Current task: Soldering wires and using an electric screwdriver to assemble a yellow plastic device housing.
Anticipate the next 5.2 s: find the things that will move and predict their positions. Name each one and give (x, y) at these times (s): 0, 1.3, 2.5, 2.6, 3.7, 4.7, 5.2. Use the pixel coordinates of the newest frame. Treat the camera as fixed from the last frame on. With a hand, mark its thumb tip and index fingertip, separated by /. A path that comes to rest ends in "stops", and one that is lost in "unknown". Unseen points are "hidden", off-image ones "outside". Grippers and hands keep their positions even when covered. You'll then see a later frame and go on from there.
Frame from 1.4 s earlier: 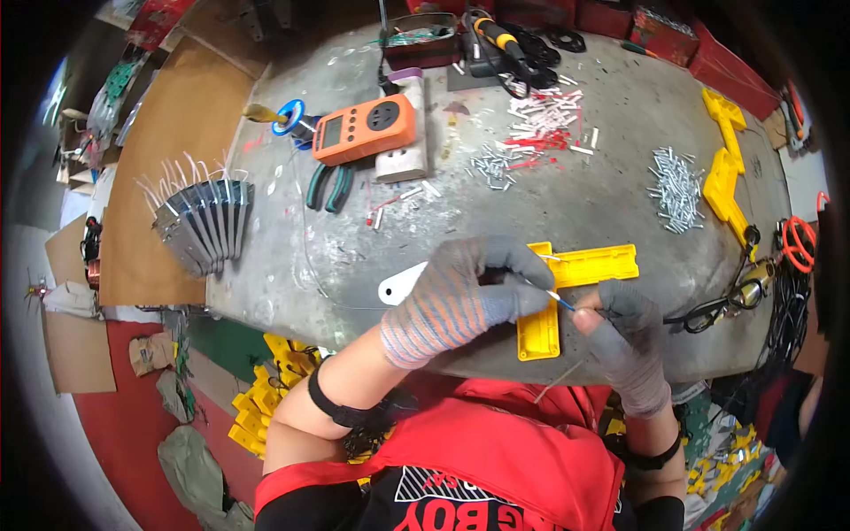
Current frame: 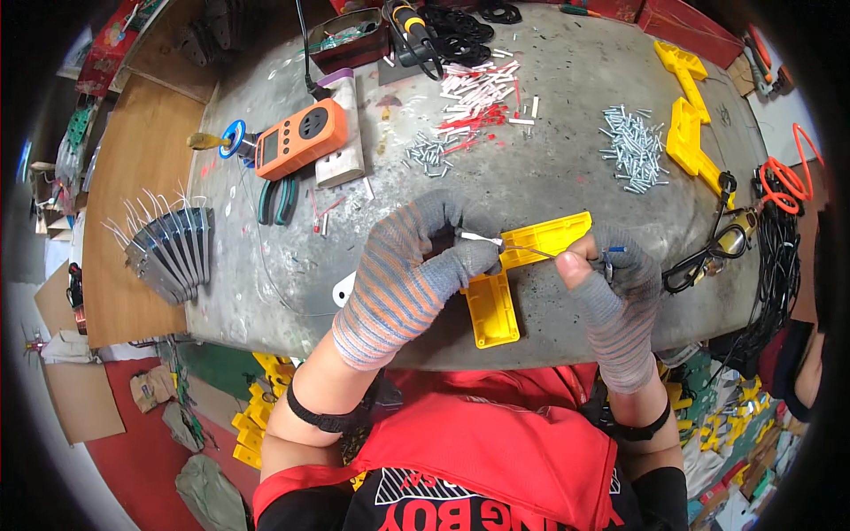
black power cord: (691, 269) (691, 268) (710, 262) (711, 265) (666, 274) (664, 261) (664, 263)
small red indicator light with leads: hidden hidden hidden hidden (446, 260) (484, 274) (461, 272)
left hand: (491, 256)/(482, 238) (506, 310)/(510, 290) (479, 141)/(483, 133) (481, 139)/(484, 127) (442, 277)/(443, 257) (485, 285)/(479, 275) (476, 285)/(476, 273)
right hand: (562, 262)/(570, 267) (529, 316)/(535, 301) (602, 239)/(592, 261) (603, 249)/(593, 268) (491, 274)/(486, 259) (511, 281)/(515, 275) (518, 270)/(508, 264)

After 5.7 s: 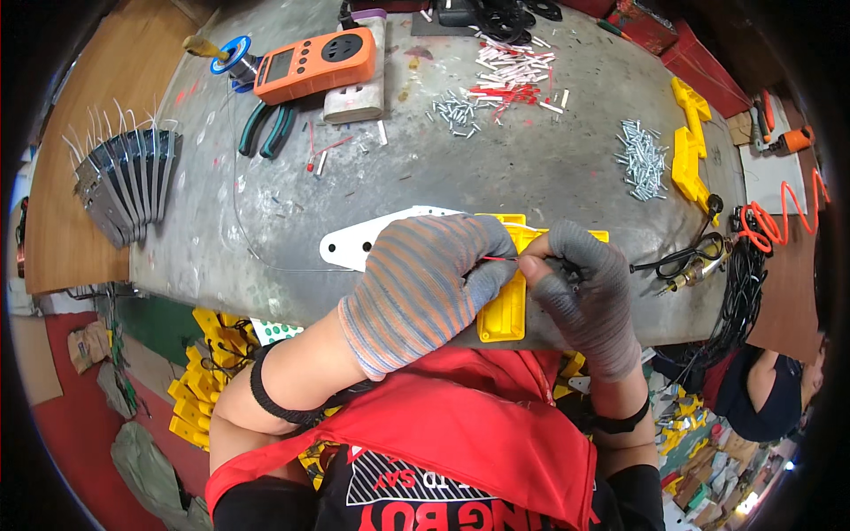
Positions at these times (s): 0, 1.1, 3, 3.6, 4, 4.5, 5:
black power cord: (677, 262) (683, 270) (709, 294) (679, 270) (670, 274) (681, 273) (694, 280)
small red indicator light with leads: (497, 259) hidden hidden (531, 235) (527, 241) (523, 249) hidden
left hand: (501, 269)/(496, 257) (440, 248)/(463, 239) (514, 228)/(512, 223) (518, 246)/(508, 232) (513, 246)/(507, 230) (506, 261)/(500, 245) (469, 247)/(476, 231)
right hand: (526, 265)/(533, 258) (469, 260)/(456, 267) (541, 261)/(552, 252) (549, 244)/(549, 233) (546, 330)/(561, 309) (533, 267)/(520, 256) (481, 250)/(494, 242)

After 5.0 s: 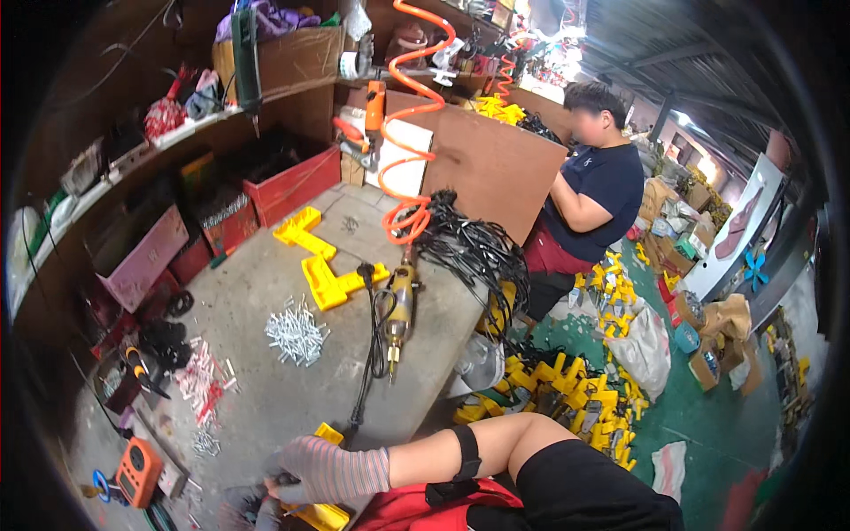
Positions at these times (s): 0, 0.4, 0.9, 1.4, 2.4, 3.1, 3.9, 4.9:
black power cord: (372, 356) (366, 351) (366, 348) (341, 361) (301, 451) stops
black and yellow soldering iron: (137, 365) (137, 365) (137, 365) (137, 365) (137, 365) (240, 386) (265, 395) (282, 416)
left hand: (269, 501)/(265, 490) (266, 504)/(263, 501) (273, 511)/(266, 504) (276, 525)/(275, 519) outside (259, 521)/(256, 503) (262, 503)/(263, 489) (281, 521)/(279, 511)
right hand: (275, 496)/(280, 483) (270, 488)/(275, 482) (280, 505)/(272, 487) (298, 529)/(287, 516) (194, 356)/(163, 326) (243, 329)/(259, 331) (265, 352)/(279, 355) (277, 381)/(292, 378)

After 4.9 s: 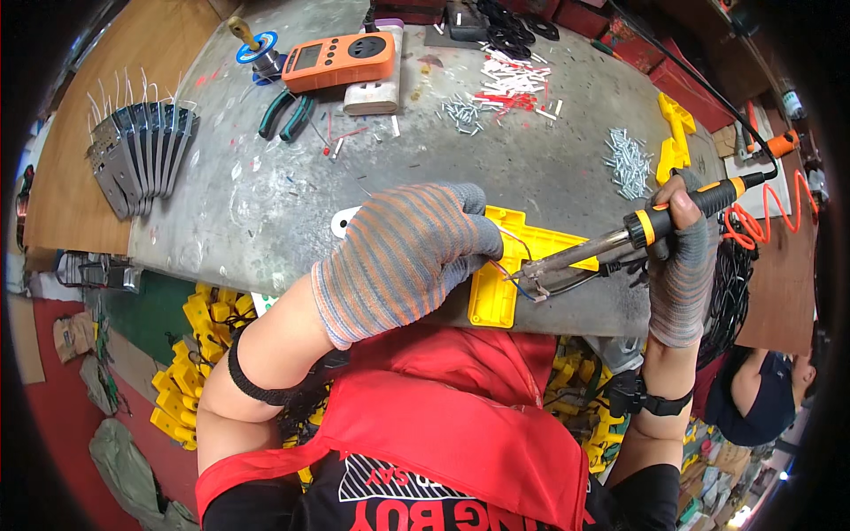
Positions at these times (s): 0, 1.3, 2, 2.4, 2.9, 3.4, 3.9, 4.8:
yellow housing half with open interior: (510, 250) (521, 243) (515, 277) (538, 254) (515, 238) stops
tapered metal heating plate: (345, 223) (389, 227) (385, 228) (389, 229) (374, 216) stops
black power cord: (630, 267) (630, 267) (655, 242) (662, 250) (656, 225) (646, 230) (638, 227) (658, 227)
black and yellow soldering iron: (668, 218) outside outside outside hidden hidden hidden hidden
white insulating sleeve: hidden hidden hidden hidden (550, 264) (515, 256) (510, 263) (521, 260)
white insulating sleeve: hidden hidden hidden hidden (573, 257) (575, 260) (577, 264) (536, 248)
left hand: (472, 258)/(492, 250) (493, 283)/(499, 270) (510, 269)/(508, 258) (513, 280)/(510, 271) (489, 269)/(503, 248) (481, 268)/(490, 247) (490, 256)/(505, 221) (500, 253)/(504, 230)
right hand: (676, 193)/(661, 201) outside (545, 294)/(563, 273) (565, 300)/(568, 282) (550, 275)/(549, 270) (532, 264)/(533, 270) (529, 278)/(535, 275) (542, 255)/(550, 263)

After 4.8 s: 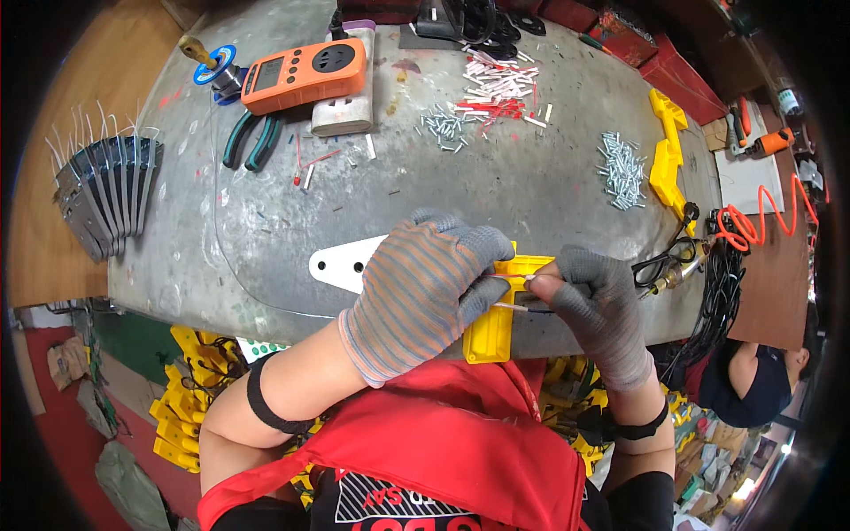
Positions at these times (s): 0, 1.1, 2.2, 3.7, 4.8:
tapered metal heating plate: (351, 263) (351, 263) (351, 263) (367, 265) (390, 264)
black power cord: (660, 265) (658, 266) (655, 272) (642, 270) (642, 270)
white insulating sleeve: (527, 277) (518, 272) (513, 290) (488, 301) hidden
left hand: (491, 287)/(494, 264) (496, 281)/(510, 262) (494, 300)/(486, 280) (474, 292)/(484, 279) (504, 237)/(517, 205)
right hand: (534, 287)/(542, 291) (536, 269)/(534, 279) (517, 327)/(517, 309) (706, 197)/(659, 269) (544, 339)/(508, 291)

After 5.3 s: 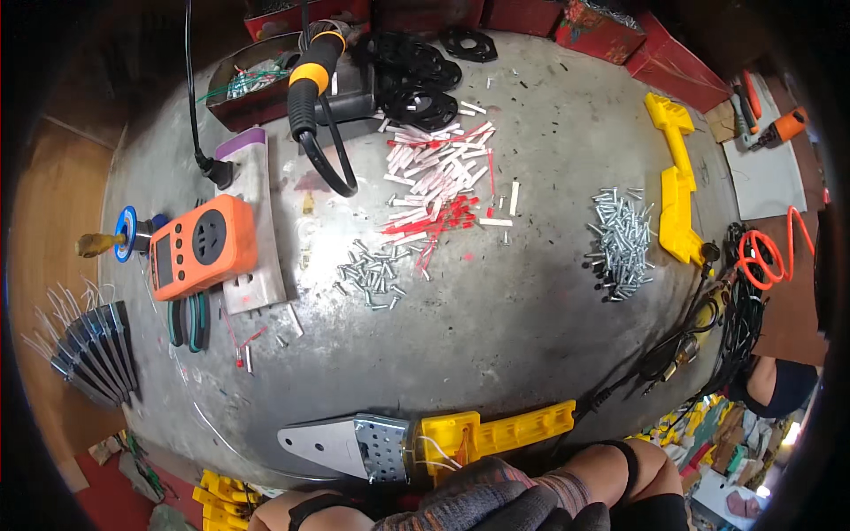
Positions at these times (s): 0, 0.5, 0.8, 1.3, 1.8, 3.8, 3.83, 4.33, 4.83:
yellow housing half with open interior: (465, 439) (465, 439) (465, 439) (458, 437) (475, 457) (468, 417) (462, 410) (462, 430) (462, 452)
tapered metal heating plate: (348, 445) (348, 445) (348, 445) (347, 450) (354, 465) (356, 430) (355, 422) (346, 429) (335, 436)
black power cord: (664, 348) (664, 348) (664, 348) (657, 352) (669, 371) (662, 401) stops
yellow housing cover: (679, 219) (679, 219) (679, 219) (679, 219) (679, 219) (580, 460) (538, 466) (423, 445) (473, 430)
green and orange screwdriver: hidden hidden (564, 91) (567, 70) stops
left hand: (533, 440)/(551, 394) (511, 503)/(536, 461) outside/(502, 500) (473, 480)/(461, 446) (446, 473)/(484, 447) (463, 459)/(470, 427) (461, 460)/(467, 428) (459, 506)/(468, 462) (455, 493)/(471, 458)
right hand: (529, 481)/(555, 486) (566, 410)/(591, 369) (630, 328)/(626, 273) (614, 420)/(616, 399) (595, 426)/(596, 411) (559, 447)/(568, 418) (549, 455)/(553, 425) (455, 419)/(447, 392) (501, 459)/(485, 423)

